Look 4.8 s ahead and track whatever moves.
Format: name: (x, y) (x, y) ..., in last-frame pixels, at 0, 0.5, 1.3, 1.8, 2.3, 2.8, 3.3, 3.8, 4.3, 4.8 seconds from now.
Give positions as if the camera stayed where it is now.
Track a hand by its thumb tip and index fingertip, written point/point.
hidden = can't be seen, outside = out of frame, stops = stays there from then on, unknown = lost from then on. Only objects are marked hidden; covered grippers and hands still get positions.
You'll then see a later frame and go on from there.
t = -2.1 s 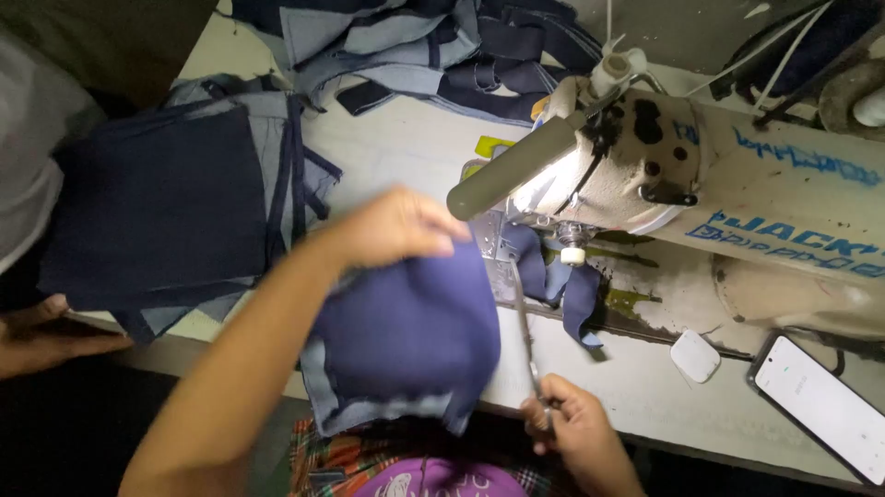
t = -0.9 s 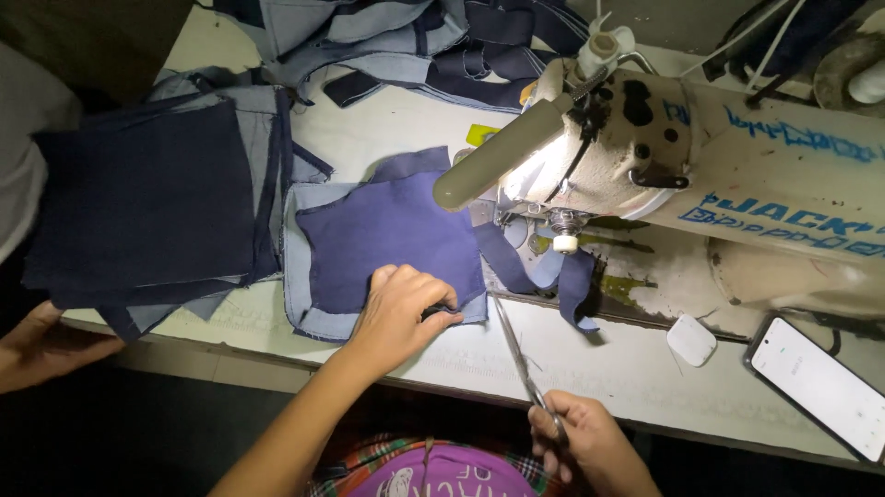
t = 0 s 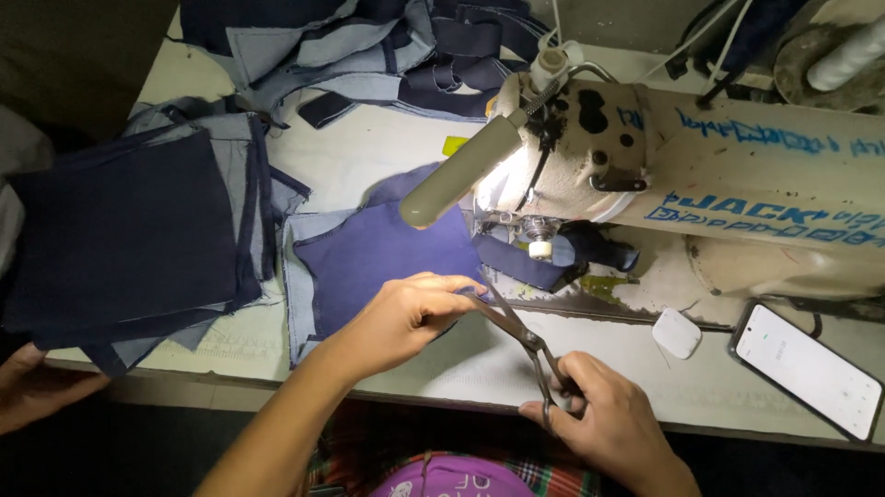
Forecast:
metal scissors: (531, 342) (525, 349) (525, 354) (596, 316) (620, 268) stops
denim square with light blue border: (382, 268) (390, 276) (393, 280) (407, 298) (398, 331) (313, 179) outside stops
short denim strip scrap: (560, 262) (560, 262) (560, 262) (560, 262) (560, 262) (560, 262) (560, 262) (587, 238) (606, 227) (606, 227)
plain dark blue denim square: (122, 232) (122, 232) (122, 232) (122, 232) (122, 232) (122, 232) (122, 232) (122, 232) (102, 246) (110, 243)
left hand: (455, 313)/(483, 315) (462, 332)/(489, 321) (467, 337)/(499, 328) (404, 282)/(429, 276) (333, 309)/(335, 294) (211, 82)/(224, 90) (177, 22)/outside (154, 164)/(144, 148) (86, 135)/(71, 153) (141, 179)/(186, 157)
right hand: (526, 410)/(566, 396) (523, 417)/(563, 395) (532, 406)/(563, 400) (583, 371)/(626, 367) (463, 387)/(447, 368) (469, 366)/(462, 353) (560, 310)/(548, 286) (579, 262)/(584, 229) (467, 373)/(454, 353) (503, 370)/(494, 358)

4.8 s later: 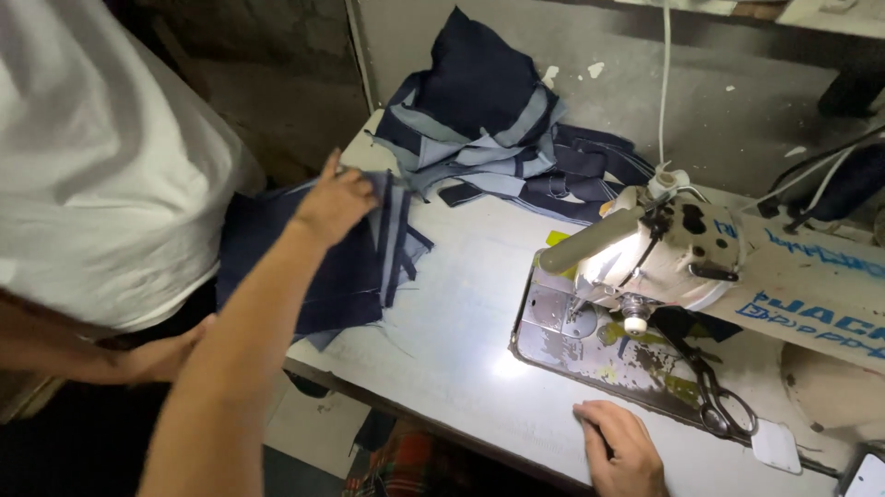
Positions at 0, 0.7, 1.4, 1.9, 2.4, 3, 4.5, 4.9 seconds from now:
plain dark blue denim square: (307, 251) (476, 356) (491, 379) (497, 370) (497, 370) (502, 373) (483, 371) (483, 371)
left hand: (343, 214)/(372, 206) (469, 267)/(475, 252) (557, 392)/(571, 345) (569, 468)/(606, 458) outside (575, 442)/(583, 432) unknown
right hand: (581, 423)/(574, 410) (537, 433)/(560, 372) (601, 358)/(573, 335) (607, 382)/(596, 364) (548, 427)/(560, 397) outside outside outside

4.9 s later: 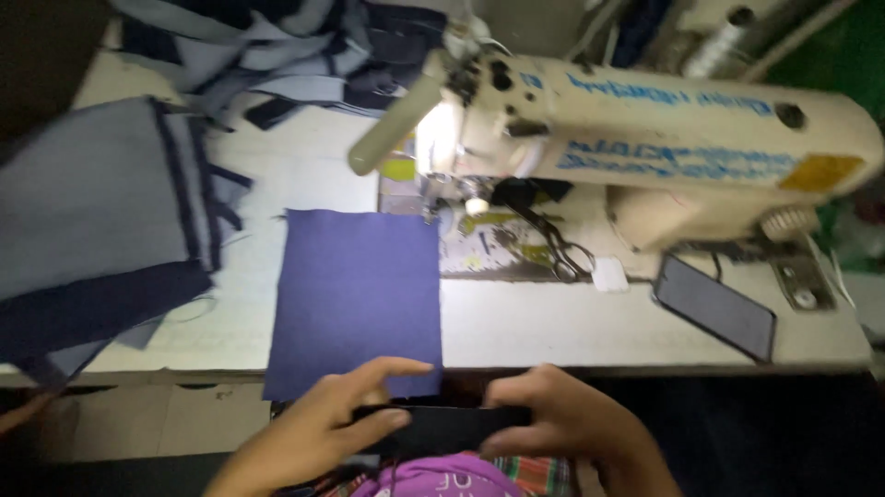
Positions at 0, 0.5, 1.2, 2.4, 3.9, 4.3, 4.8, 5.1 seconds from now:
metal scissors: (549, 237) (549, 237) (546, 234) (494, 374) (534, 275) stops
long denim strip: (445, 425) (420, 416) (367, 329) (410, 345) (421, 367) (421, 361) stops
left hand: (408, 412)/(434, 375) (379, 442)/(392, 370) (373, 282)/(381, 278) (420, 343)/(435, 316) (414, 356)/(432, 344) (412, 352)/(428, 335) (411, 349)/(425, 331) (410, 347)/(424, 329)
right hand: (484, 459)/(500, 433) (470, 425)/(490, 429) (545, 270)/(551, 242) (497, 421)/(520, 413) (687, 317)/(711, 254) (697, 316)/(720, 249) (692, 329)/(730, 253) (667, 353)/(688, 305)

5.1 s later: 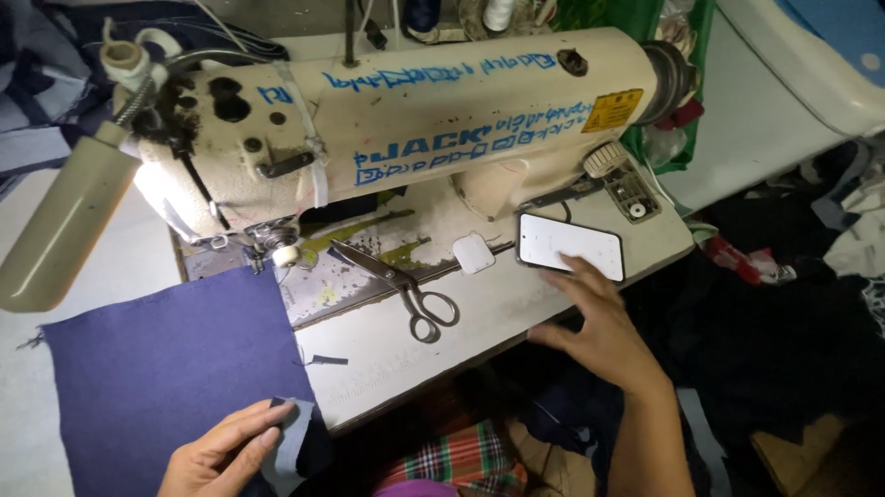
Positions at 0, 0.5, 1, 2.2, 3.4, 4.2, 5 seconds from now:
plain dark blue denim square: (173, 393) (173, 393) (173, 393) (173, 393) (160, 428) (159, 401) (155, 407)
long denim strip: (290, 445) (282, 437) (273, 451) (242, 381) (251, 386) (239, 374) (254, 405)
left hand: (274, 439)/(286, 406) (263, 442)/(282, 411) (233, 412)/(225, 373) (216, 303)/(225, 295) (220, 328)/(217, 288) (208, 308)/(212, 295) (218, 398)/(230, 347)
right hand: (536, 331)/(542, 274) (565, 283)/(578, 270) (463, 450)/(469, 415) (237, 434)/(206, 423) (250, 397)/(239, 356) (233, 440)/(220, 409) outside

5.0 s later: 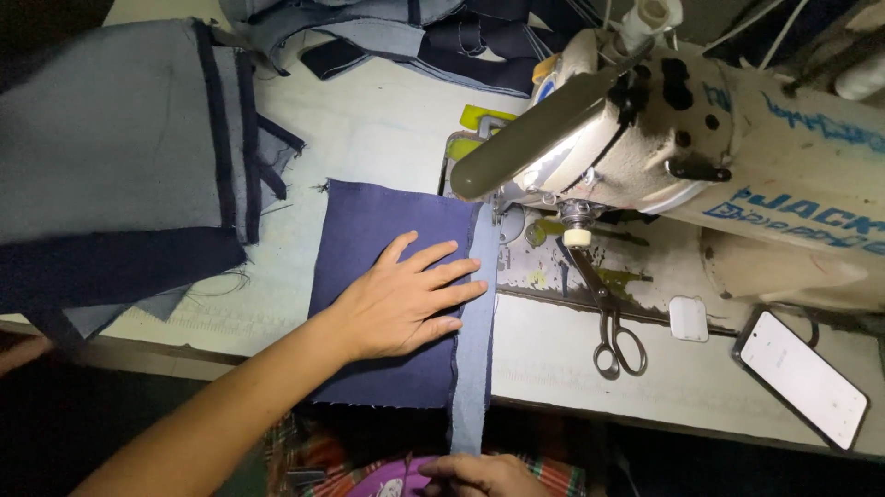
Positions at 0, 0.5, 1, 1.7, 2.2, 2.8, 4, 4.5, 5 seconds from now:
plain dark blue denim square: (398, 295) (398, 248) (397, 208) (405, 195) (416, 164) (416, 140) (420, 128) (421, 135) (400, 163)
long denim strip: (474, 345) (471, 315) (471, 299) (474, 295) (477, 274) (477, 263) (476, 253) (481, 263) (655, 255)
left hand: (460, 323)/(483, 286) (454, 277)/(482, 252) (458, 284)/(483, 256) (434, 313)/(473, 309) (446, 295)/(480, 269) (452, 257)/(481, 248) (392, 136)/(405, 113) (384, 179)/(427, 149) (418, 258)/(408, 272)
right hand: (443, 486)/(419, 471) (454, 442)/(427, 437) (456, 442)/(421, 434) (464, 465)/(415, 455) (466, 452)/(422, 436) (458, 435)/(421, 426) (462, 430)/(421, 421) (492, 430)/(461, 421) (761, 274)/(766, 249)

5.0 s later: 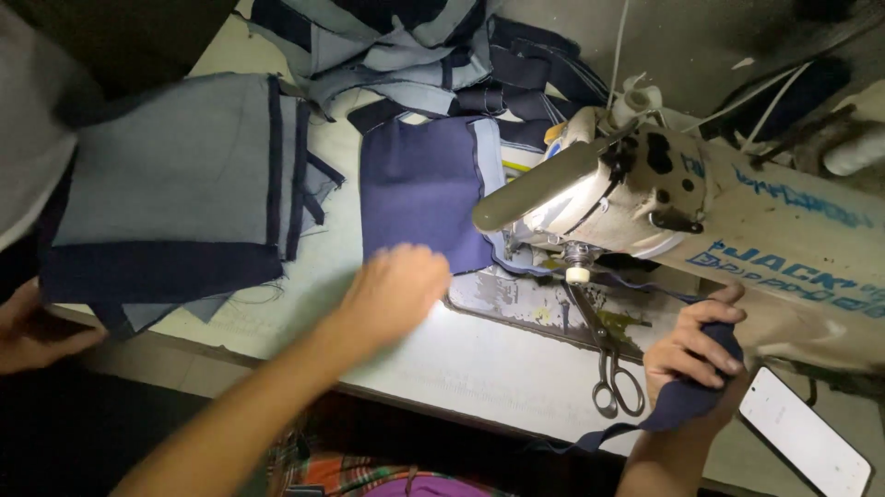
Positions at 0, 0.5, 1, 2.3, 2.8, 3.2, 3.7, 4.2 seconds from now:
plain dark blue denim square: (426, 196) (406, 322) (411, 314) (408, 309) (404, 296) (402, 267) (413, 226) (422, 196)
long denim strip: (643, 290) (639, 283) (645, 296) (483, 337) (479, 328) (479, 320) (482, 306) (484, 295)
left hand: (434, 278)/(424, 291) (399, 298)/(393, 277) (486, 257)/(487, 253) (483, 300)/(497, 277) (477, 296)/(493, 272) (463, 284)/(488, 278) (472, 290)/(495, 274) (455, 255)/(487, 271)
right hand: (734, 312)/(737, 289) (736, 317)/(742, 295) (732, 328)/(734, 302) (455, 461)/(421, 460) (446, 460)/(414, 453) (454, 468)/(417, 456) (452, 457)/(420, 446) (458, 447)/(424, 439)

